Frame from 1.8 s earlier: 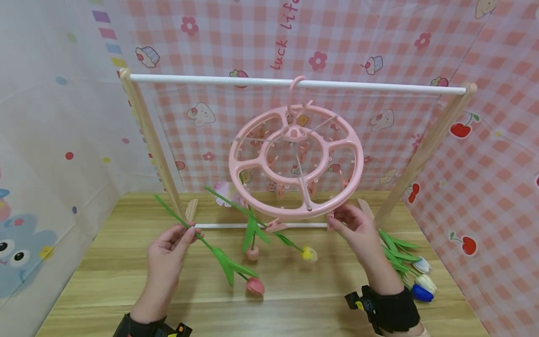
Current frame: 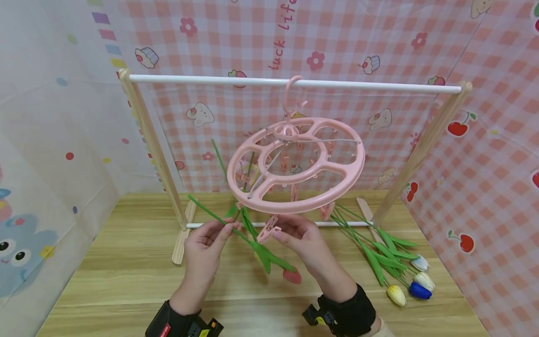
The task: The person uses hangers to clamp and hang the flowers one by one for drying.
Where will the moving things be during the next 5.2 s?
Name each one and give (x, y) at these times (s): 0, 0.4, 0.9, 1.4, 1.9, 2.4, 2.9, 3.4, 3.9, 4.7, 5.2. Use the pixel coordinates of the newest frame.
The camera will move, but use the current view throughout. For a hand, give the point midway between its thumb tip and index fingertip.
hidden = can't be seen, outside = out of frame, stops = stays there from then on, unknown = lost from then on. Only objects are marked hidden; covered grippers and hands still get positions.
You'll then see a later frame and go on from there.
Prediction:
pink artificial tulip: (254, 246) (258, 245) (260, 245) (262, 245) (262, 245) (263, 245) (262, 245) (264, 241) (265, 240) (279, 227) (287, 231)
left hand: (232, 221) (233, 219) (231, 217) (232, 216) (232, 215) (232, 214) (233, 213) (233, 211) (230, 215) (218, 218) (214, 218)
right hand: (272, 222) (272, 221) (271, 221) (269, 222) (269, 222) (269, 221) (268, 222) (267, 222) (269, 223) (281, 219) (301, 220)

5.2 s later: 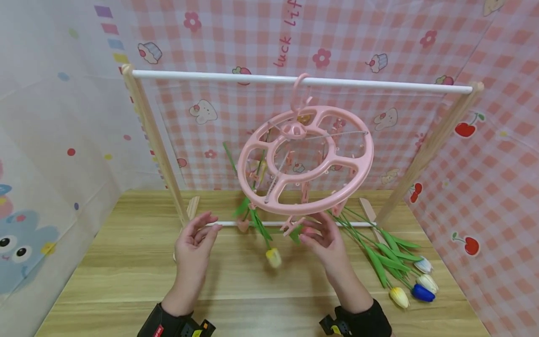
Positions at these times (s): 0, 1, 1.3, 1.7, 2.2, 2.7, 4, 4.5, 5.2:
left hand: (216, 217) (174, 191) (173, 182) (173, 176) stops
right hand: (304, 220) (352, 244) (362, 250) (367, 254) (367, 253) (367, 254) (360, 242) (361, 241) (362, 246)

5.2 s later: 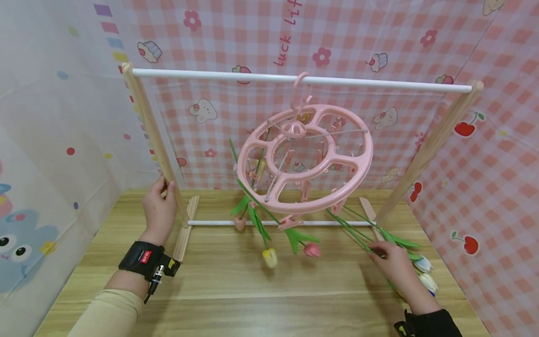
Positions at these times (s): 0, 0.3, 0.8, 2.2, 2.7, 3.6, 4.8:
yellow artificial tulip: (371, 252) (371, 254) (364, 255) (325, 248) (295, 254) (285, 257) (273, 252)
left hand: (175, 177) (175, 177) (175, 176) (233, 218) (262, 243) stops
right hand: (362, 245) (361, 249) (354, 249) (318, 246) (292, 254) stops

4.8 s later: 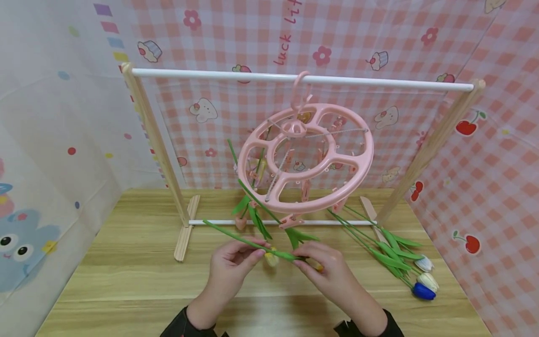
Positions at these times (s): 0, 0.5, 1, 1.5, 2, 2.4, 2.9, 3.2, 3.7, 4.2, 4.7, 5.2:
yellow artificial tulip: (274, 252) (273, 252) (271, 251) (270, 252) (269, 252) (269, 252) (268, 249) (268, 244) (267, 236) (268, 236) (272, 235) (273, 236)
left hand: (262, 244) (260, 244) (258, 242) (257, 243) (257, 242) (256, 241) (256, 239) (255, 235) (256, 228) (259, 228) stops
right hand: (290, 257) (297, 246) (350, 205) (340, 196) (336, 198) (329, 207) (315, 215) (306, 217) (298, 219) (297, 218) (292, 220) (291, 222)

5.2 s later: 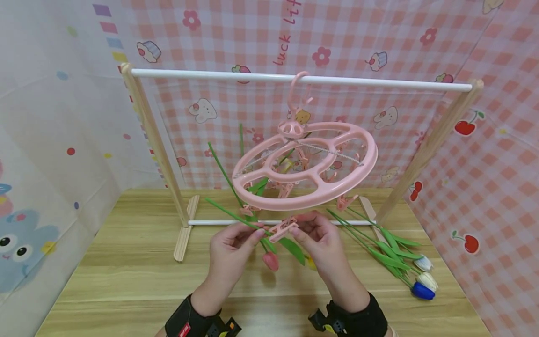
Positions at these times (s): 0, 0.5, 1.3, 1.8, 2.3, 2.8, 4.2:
yellow artificial tulip: (273, 236) (274, 236) (279, 237) (286, 232) (297, 225) stops
left hand: (262, 227) (262, 228) (257, 225) (249, 224) (241, 222) (226, 217) (173, 174)
right hand: (291, 222) (290, 222) (289, 222) (293, 218) (307, 215) (323, 217) (346, 237)

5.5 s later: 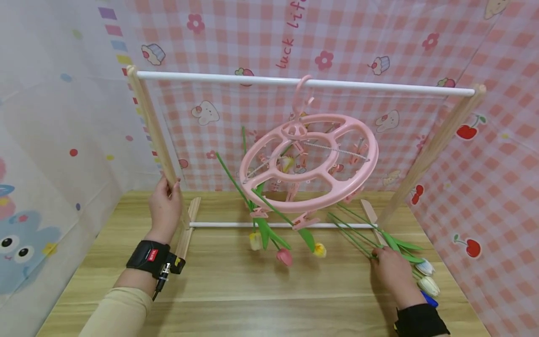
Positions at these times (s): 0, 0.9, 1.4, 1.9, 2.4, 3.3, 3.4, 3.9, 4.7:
blue artificial tulip: (378, 254) (378, 251) (379, 251) (378, 253) (377, 254) (346, 248) (342, 249) (309, 252) (287, 259)
left hand: (181, 179) (181, 179) (181, 179) (181, 179) (173, 177) (211, 209) (220, 213) (263, 243) (270, 253)
right hand: (366, 254) (368, 247) (369, 248) (363, 246) (361, 249) (336, 246) (332, 246) (301, 252) (284, 258)

